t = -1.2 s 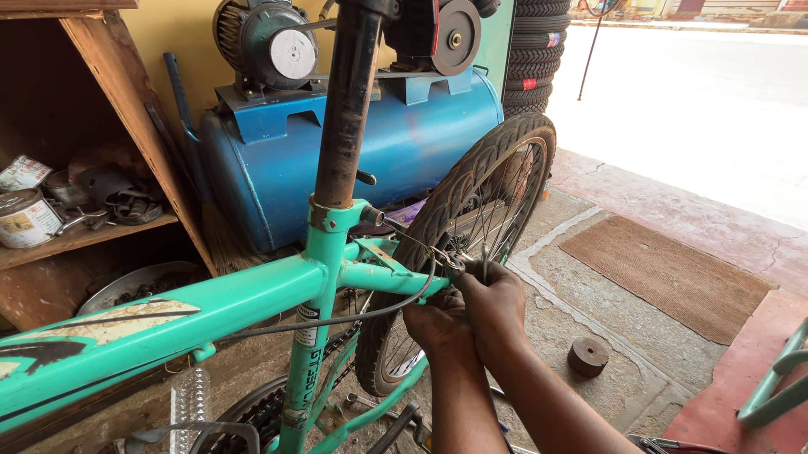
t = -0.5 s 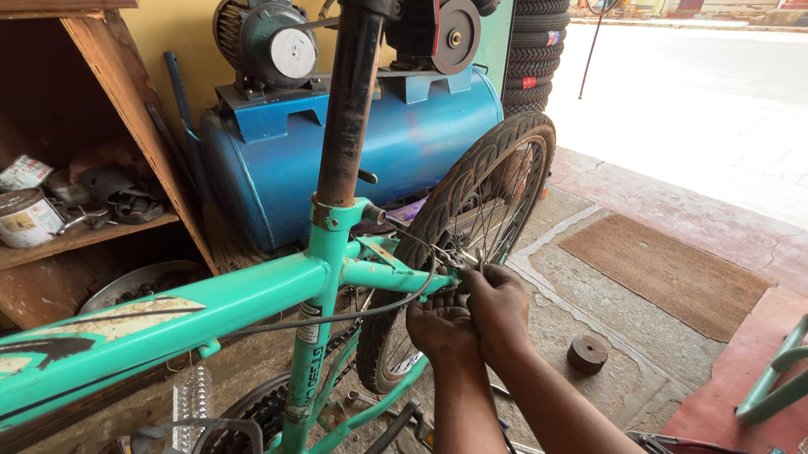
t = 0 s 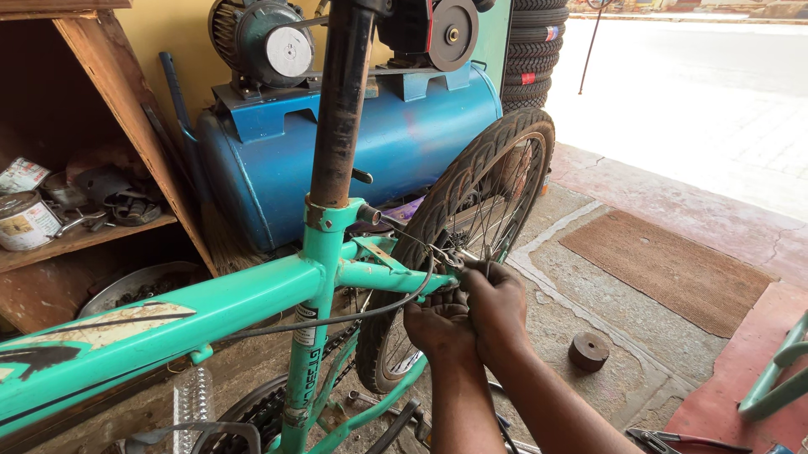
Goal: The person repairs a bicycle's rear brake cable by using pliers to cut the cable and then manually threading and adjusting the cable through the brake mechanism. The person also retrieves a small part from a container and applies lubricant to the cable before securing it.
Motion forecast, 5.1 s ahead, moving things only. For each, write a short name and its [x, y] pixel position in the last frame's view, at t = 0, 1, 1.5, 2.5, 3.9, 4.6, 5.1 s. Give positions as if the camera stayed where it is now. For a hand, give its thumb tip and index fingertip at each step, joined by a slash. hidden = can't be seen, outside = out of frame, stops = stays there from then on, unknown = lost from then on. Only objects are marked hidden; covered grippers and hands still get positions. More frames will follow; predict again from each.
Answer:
left hand: [413, 290]/[429, 276] [412, 288]/[430, 273] [411, 283]/[428, 271] [427, 272]/[431, 269] [428, 270]/[441, 262] stops

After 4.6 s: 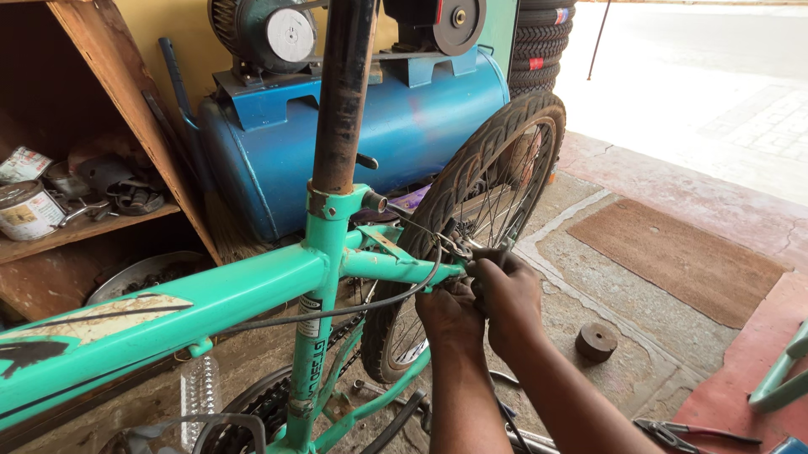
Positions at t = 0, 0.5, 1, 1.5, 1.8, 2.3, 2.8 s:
small metal wrench: [492, 252] [483, 248] [470, 216] [475, 211] [472, 212] [470, 213] [443, 218]
left hand: [430, 262]/[443, 255] [428, 260]/[447, 257] [414, 260]/[424, 249] [420, 262]/[427, 251] [416, 261]/[422, 252] [415, 262]/[420, 252] [449, 291]/[460, 302]
right hand: [474, 265]/[469, 257] [460, 255]/[457, 256] [446, 232]/[446, 237] [444, 228]/[441, 232] [444, 228]/[440, 233] [445, 228]/[442, 234] [423, 239]/[436, 243]

